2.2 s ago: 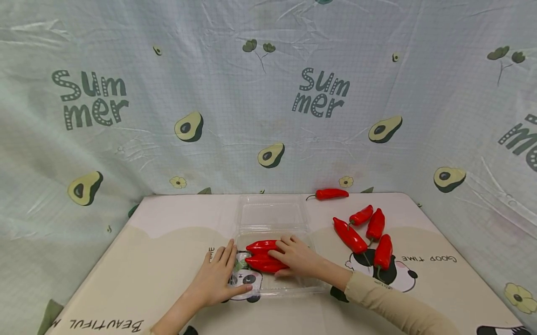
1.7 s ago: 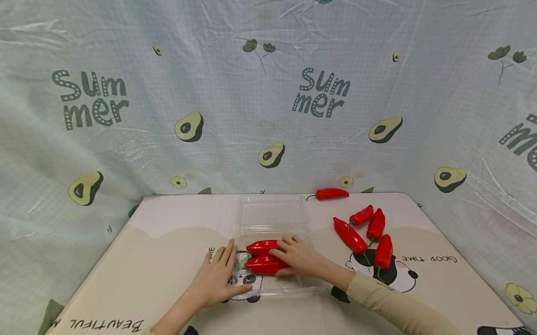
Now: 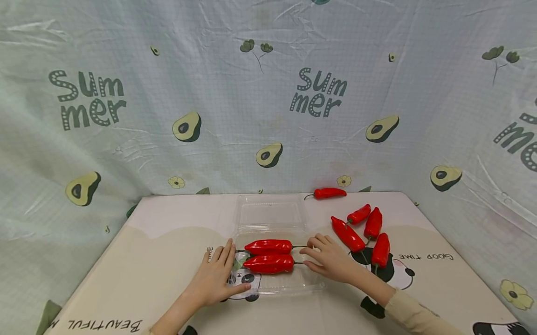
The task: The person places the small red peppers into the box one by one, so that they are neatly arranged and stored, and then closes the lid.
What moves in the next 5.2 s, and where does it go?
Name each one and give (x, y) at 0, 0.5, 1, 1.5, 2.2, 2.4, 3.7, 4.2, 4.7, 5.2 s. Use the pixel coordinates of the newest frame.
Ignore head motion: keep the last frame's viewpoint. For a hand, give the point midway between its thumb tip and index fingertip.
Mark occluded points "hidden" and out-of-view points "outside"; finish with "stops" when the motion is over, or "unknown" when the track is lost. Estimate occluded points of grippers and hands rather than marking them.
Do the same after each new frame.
large red pepper: (348, 235) (348, 235) (348, 235) (348, 235) (340, 228) (339, 228) (339, 230) (339, 232) stops
right hand: (298, 259) (307, 253) (317, 242) (326, 237) (334, 233) (334, 232) (335, 233) (336, 235) stops

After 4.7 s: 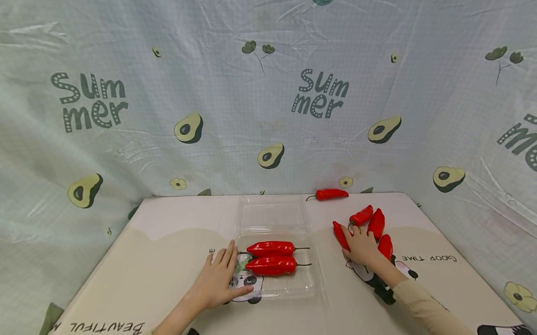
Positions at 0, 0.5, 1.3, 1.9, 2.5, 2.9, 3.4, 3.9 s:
large red pepper: (342, 237) (342, 237) (341, 240) (339, 241) (336, 242) (332, 240) (325, 239) (317, 247)
right hand: (339, 239) (339, 239) (339, 241) (338, 241) (334, 244) (332, 242) (324, 241) (314, 247)

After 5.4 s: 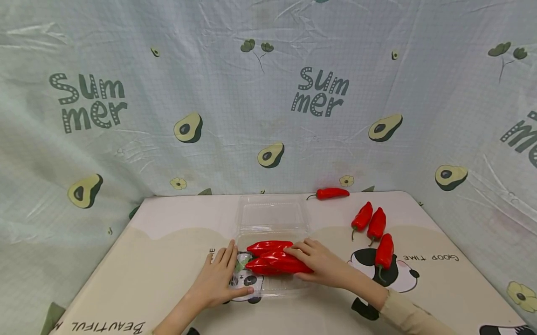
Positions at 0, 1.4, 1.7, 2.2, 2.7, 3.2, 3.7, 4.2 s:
large red pepper: (286, 262) (272, 269) (270, 270) (270, 273) (270, 275) (271, 280) stops
right hand: (285, 264) (270, 274) stops

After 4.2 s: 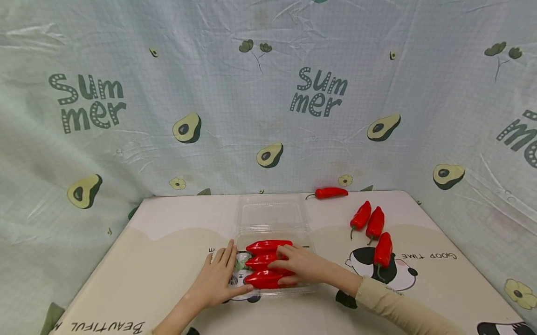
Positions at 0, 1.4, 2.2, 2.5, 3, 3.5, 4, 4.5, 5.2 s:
right hand: (270, 277) (298, 236) (318, 203) (324, 195) (334, 188) (329, 192) (318, 196) stops

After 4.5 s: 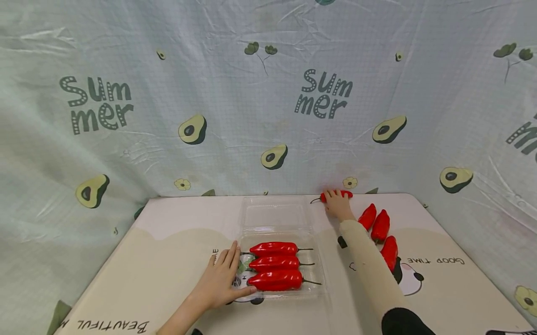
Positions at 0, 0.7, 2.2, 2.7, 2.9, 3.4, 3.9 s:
slender red pepper: (336, 196) (337, 199) (334, 213) (335, 215) (334, 215) (335, 211) (326, 214)
right hand: (321, 199) (323, 199) (322, 214) (325, 218) (327, 216) (327, 212) (319, 216)

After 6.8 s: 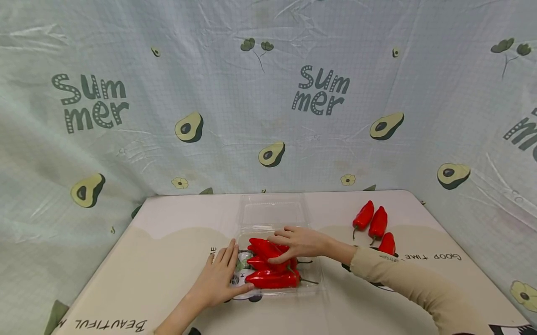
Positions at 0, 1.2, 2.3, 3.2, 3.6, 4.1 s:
right hand: (276, 260) (273, 261) (274, 253) (279, 255) (285, 256) (294, 256)

